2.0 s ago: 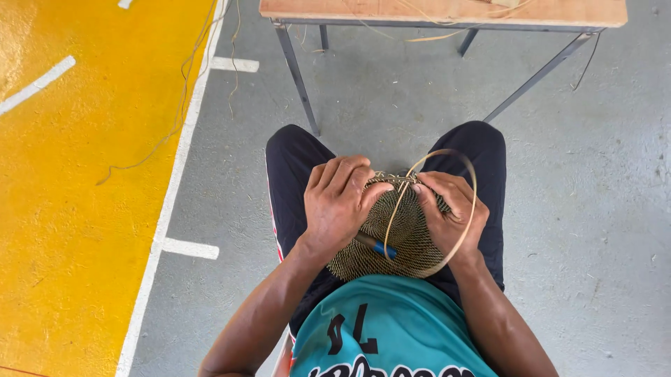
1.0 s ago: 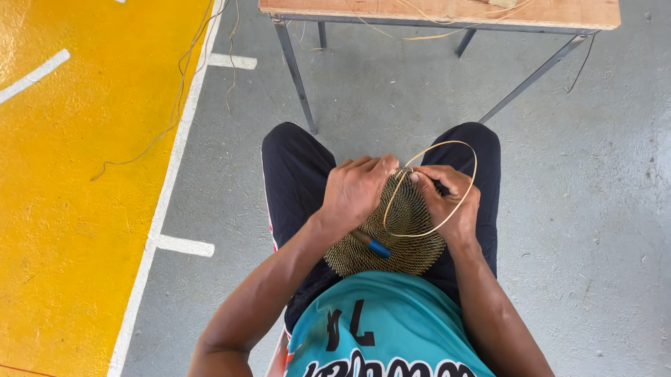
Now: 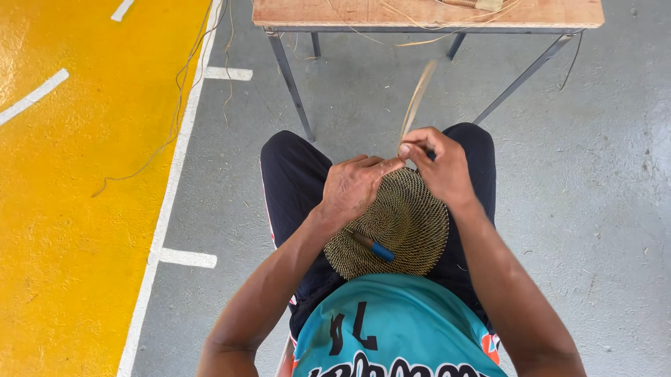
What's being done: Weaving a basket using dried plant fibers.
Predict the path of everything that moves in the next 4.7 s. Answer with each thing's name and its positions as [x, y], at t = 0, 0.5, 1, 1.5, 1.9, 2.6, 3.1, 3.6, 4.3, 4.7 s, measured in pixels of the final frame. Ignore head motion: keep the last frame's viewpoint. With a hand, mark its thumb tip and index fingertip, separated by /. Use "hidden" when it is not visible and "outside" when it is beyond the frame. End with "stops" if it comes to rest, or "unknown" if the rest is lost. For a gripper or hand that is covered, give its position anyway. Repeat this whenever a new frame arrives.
thin pale fiber strip: [426, 79] [432, 89] [397, 169] [416, 170] [405, 147] [407, 133] [403, 136] [396, 182] [430, 145] [396, 79]
left hand: [388, 170]/[404, 160] [384, 169]/[399, 158] [382, 170]/[400, 156] [389, 167]/[386, 158] [387, 170]/[392, 160] [385, 171]/[398, 156] [380, 168]/[396, 156] [380, 165]/[396, 156] [380, 169]/[394, 157] [383, 167]/[383, 162]
right hand: [400, 154]/[400, 152] [383, 212]/[371, 210] [391, 149]/[391, 140] [398, 154]/[397, 151] [403, 156]/[400, 152] [402, 145]/[401, 146] [399, 181]/[398, 178] [391, 203]/[380, 199] [382, 211]/[383, 201] [403, 145]/[391, 141]

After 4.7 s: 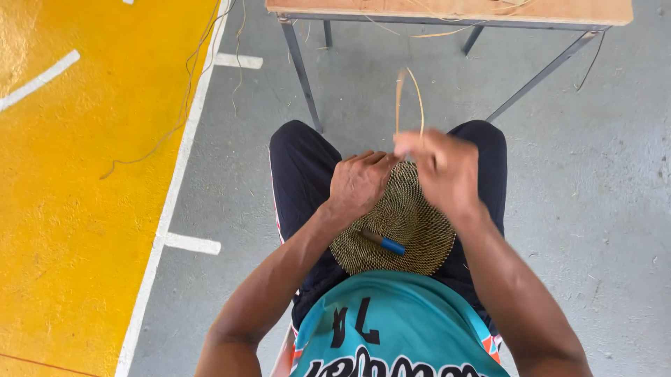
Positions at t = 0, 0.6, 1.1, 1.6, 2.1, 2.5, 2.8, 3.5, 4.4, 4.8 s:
thin pale fiber strip: [409, 75] [398, 67] [403, 127] [421, 151] [416, 163] [423, 162] [418, 163] [420, 136] [410, 137] [408, 133]
left hand: [392, 164]/[392, 159] [386, 164]/[401, 153] [385, 181]/[397, 151] [387, 163]/[392, 146] [388, 165]/[392, 147] [386, 164]/[389, 152] [387, 165]/[390, 149] [387, 161]/[387, 159] [383, 165]/[398, 152] [388, 166]/[400, 154]
right hand: [414, 143]/[402, 138] [410, 174]/[403, 165] [389, 179]/[392, 171] [402, 137]/[400, 133] [400, 149]/[399, 147] [401, 149]/[400, 148] [396, 156]/[398, 155] [413, 172]/[419, 153] [404, 174]/[404, 167] [393, 188]/[393, 176]

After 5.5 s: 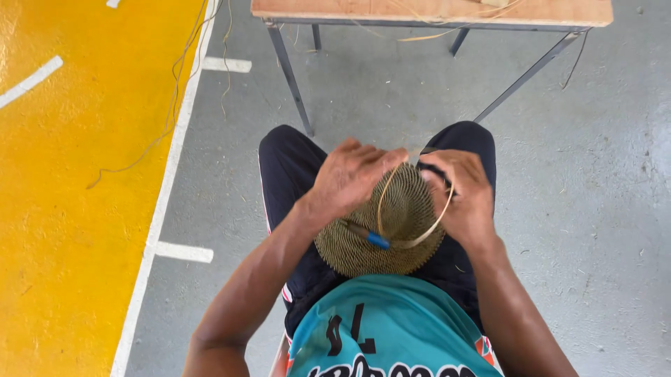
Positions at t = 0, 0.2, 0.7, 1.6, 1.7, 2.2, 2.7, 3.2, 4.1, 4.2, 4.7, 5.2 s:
thin pale fiber strip: [414, 241] [444, 238] [446, 244] [445, 224] [450, 226] [463, 204] [440, 73] [399, 113] [422, 165] [421, 169] [420, 177] [411, 162]
left hand: [383, 165]/[403, 152] [392, 177]/[393, 159] [384, 178]/[371, 169] [384, 172]/[376, 161] [383, 168]/[377, 162] [385, 165]/[387, 158] [383, 170]/[402, 153] [384, 169]/[399, 157] [387, 167]/[389, 153] [387, 168]/[387, 157] [388, 167]/[390, 154] [387, 168]/[385, 160]
right hand: [420, 177]/[422, 161] [404, 180]/[408, 172] [408, 179]/[411, 171] [406, 173]/[409, 164] [408, 174]/[409, 169] [396, 185]/[409, 165] [410, 154]/[410, 153] [399, 178]/[401, 165] [405, 147]/[404, 142] [405, 152]/[405, 148] [400, 157]/[400, 155] [397, 160]/[395, 165]

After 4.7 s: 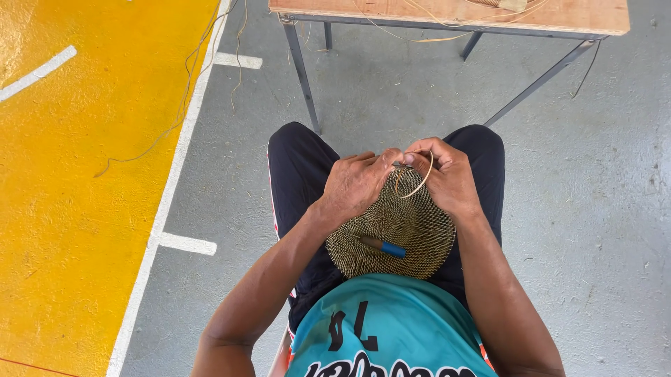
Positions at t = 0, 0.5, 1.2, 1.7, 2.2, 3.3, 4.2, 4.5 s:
thin pale fiber strip: [426, 177] [417, 162] [429, 143] [410, 141] [400, 179] [449, 138] [401, 91] [399, 92]
right hand: [406, 156]/[406, 154] [403, 160]/[400, 164] [412, 159]/[416, 155] [402, 148]/[406, 150] [394, 203]/[390, 203] [391, 187]/[395, 175] [403, 169]/[404, 166] [396, 168]/[397, 163]

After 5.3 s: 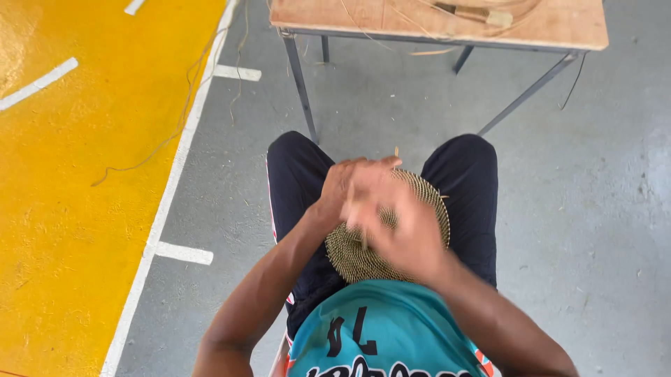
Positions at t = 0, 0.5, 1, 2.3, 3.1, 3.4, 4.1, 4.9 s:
thin pale fiber strip: [356, 209] [401, 180] [415, 182] [433, 173] [434, 170] [434, 162] [400, 179] [444, 135]
left hand: [387, 189]/[397, 158] [379, 175]/[393, 147] [382, 175]/[389, 160] [390, 170]/[384, 169] [390, 171]/[390, 167] [390, 173]/[401, 161] [382, 173]/[399, 162] [384, 171]/[389, 160]
right hand: [358, 211]/[360, 205] [400, 146]/[396, 141] [403, 156]/[401, 154] [420, 187]/[421, 176] [407, 180]/[415, 169] [412, 162]/[417, 160] [392, 204]/[391, 200] [407, 189]/[411, 174]

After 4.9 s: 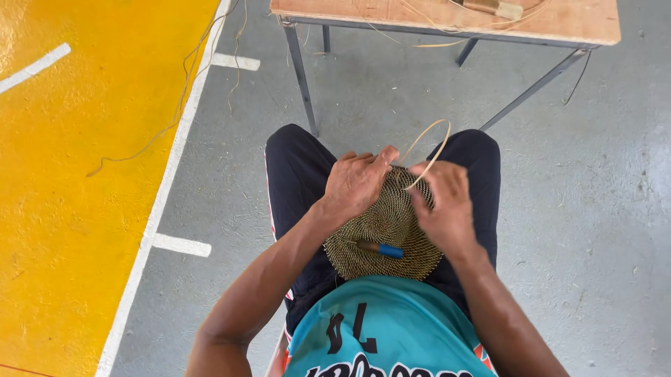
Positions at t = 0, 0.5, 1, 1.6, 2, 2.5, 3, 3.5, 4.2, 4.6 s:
round woven basket: [385, 225] [390, 226] [386, 225] [385, 219] [381, 215] [356, 221] [369, 228] [367, 224] [375, 211] [365, 202]
thin pale fiber strip: [447, 131] [422, 86] [395, 104] [372, 244] [363, 233] [296, 186] [352, 124] [362, 122] [440, 119] [442, 125]
left hand: [386, 167]/[390, 156] [391, 171]/[403, 159] [388, 170]/[399, 158] [379, 161]/[394, 156] [376, 156]/[389, 133] [382, 154]/[401, 138] [418, 178]/[435, 173] [417, 174]/[432, 167] [332, 121]/[325, 102] [319, 182]/[316, 164]
right hand: [409, 185]/[414, 170] [404, 144]/[405, 145] [401, 171]/[399, 165] [339, 373]/[339, 366] [392, 360]/[365, 336] [432, 207]/[424, 198] [425, 235]/[442, 249] [419, 243]/[442, 263] [429, 231]/[434, 256] [426, 224]/[436, 237]

